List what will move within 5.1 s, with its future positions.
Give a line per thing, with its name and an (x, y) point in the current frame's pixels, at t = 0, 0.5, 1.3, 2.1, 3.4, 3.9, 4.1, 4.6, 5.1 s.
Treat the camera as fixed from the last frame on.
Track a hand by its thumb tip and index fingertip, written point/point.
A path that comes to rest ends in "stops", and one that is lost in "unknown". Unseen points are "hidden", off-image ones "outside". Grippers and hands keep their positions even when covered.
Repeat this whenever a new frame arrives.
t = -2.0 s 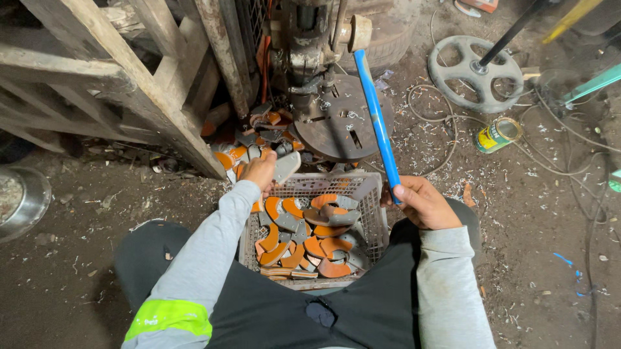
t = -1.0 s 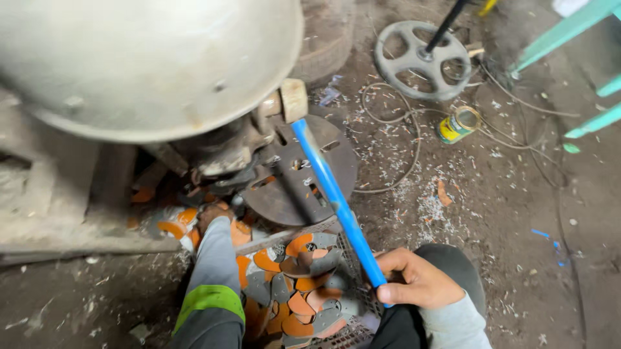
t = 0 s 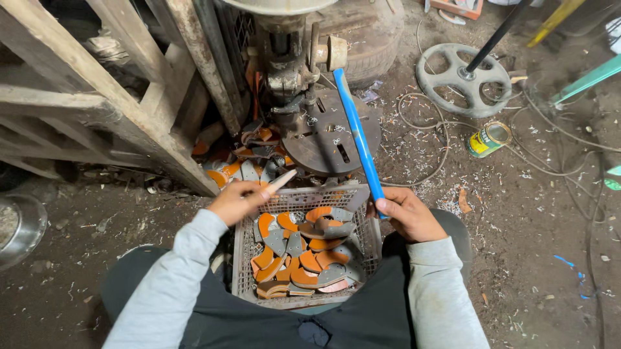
curved orange and grey metal piece: (277, 183) (295, 180) (286, 142) (287, 140) (280, 136) (281, 137) (281, 137) (280, 136) (273, 144)
left hand: (267, 191)/(261, 192) (279, 196)/(284, 175) (278, 158)/(278, 142) (279, 157)/(278, 146) (274, 153)/(272, 141) (274, 155)/(273, 140) (274, 155)/(273, 142) (274, 154)/(273, 144) (267, 163)/(266, 150)
right hand: (379, 203)/(369, 207) (381, 203)/(371, 208) (367, 201)/(361, 200) (380, 196)/(366, 202) (378, 197)/(366, 197) (386, 199)/(374, 206) (359, 196)/(359, 197) (370, 195)/(365, 201) (392, 198)/(379, 202)

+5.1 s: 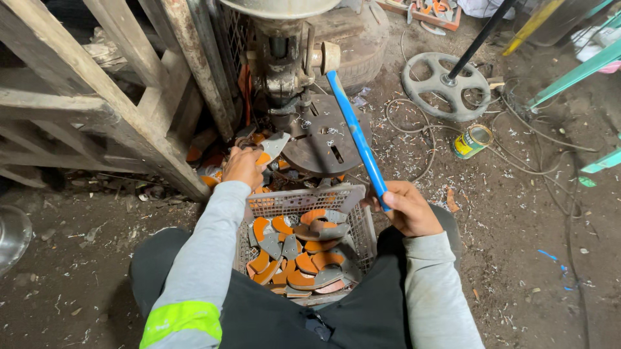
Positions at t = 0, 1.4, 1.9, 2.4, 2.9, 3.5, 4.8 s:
blue drill press lever: (359, 140) (347, 140) (344, 139) (344, 139) (357, 140) stops
curved orange and grey metal piece: (270, 149) (265, 154) (266, 154) (267, 154) (333, 253) (276, 148) (271, 146)
left hand: (264, 168)/(262, 155) (258, 171)/(257, 153) (258, 171)/(258, 155) (259, 172)/(258, 156) (306, 241)/(322, 236) (266, 149)/(273, 152) (261, 147)/(268, 149)
right hand: (389, 197)/(375, 203) (361, 200)/(357, 204) (358, 202)/(356, 203) (356, 202)/(354, 201) (385, 201)/(373, 202) stops

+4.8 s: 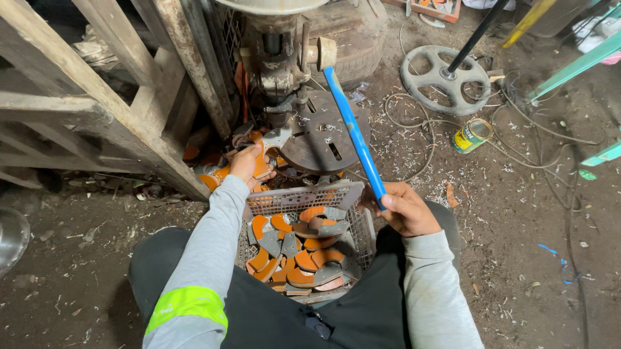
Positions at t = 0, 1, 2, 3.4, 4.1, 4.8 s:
curved orange and grey metal piece: (268, 144) (268, 142) (260, 155) (312, 248) stops
left hand: (258, 145)/(265, 147) (257, 144)/(264, 146) (249, 156)/(255, 158) (235, 183)/(233, 183) (249, 174)/(243, 173) (286, 181)/(280, 175)
right hand: (388, 200)/(374, 205) (381, 201)/(370, 210) (364, 203)/(358, 203) (380, 203)/(368, 205) (387, 214)/(375, 222) (381, 197)/(368, 202)

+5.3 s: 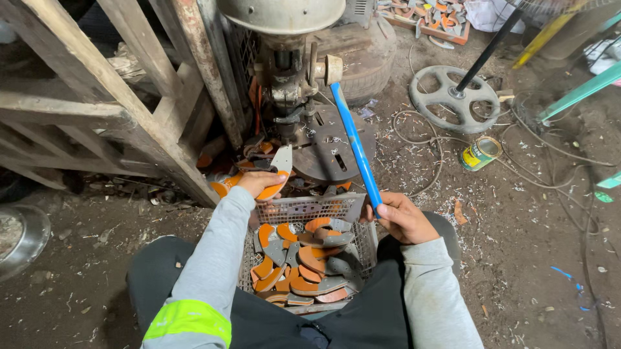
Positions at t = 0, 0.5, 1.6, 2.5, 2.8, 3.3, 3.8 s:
left hand: (283, 178)/(281, 178) (282, 174)/(280, 176) (280, 174)/(279, 177) (278, 174)/(278, 177) (277, 173)/(277, 177) (281, 163)/(283, 168) (281, 163)/(282, 168)
right hand: (380, 210)/(370, 215) (370, 210)/(362, 216) (368, 211)/(363, 215) (389, 206)/(374, 208) (360, 207)/(360, 205) (375, 212)/(368, 215) (361, 213)/(360, 215)

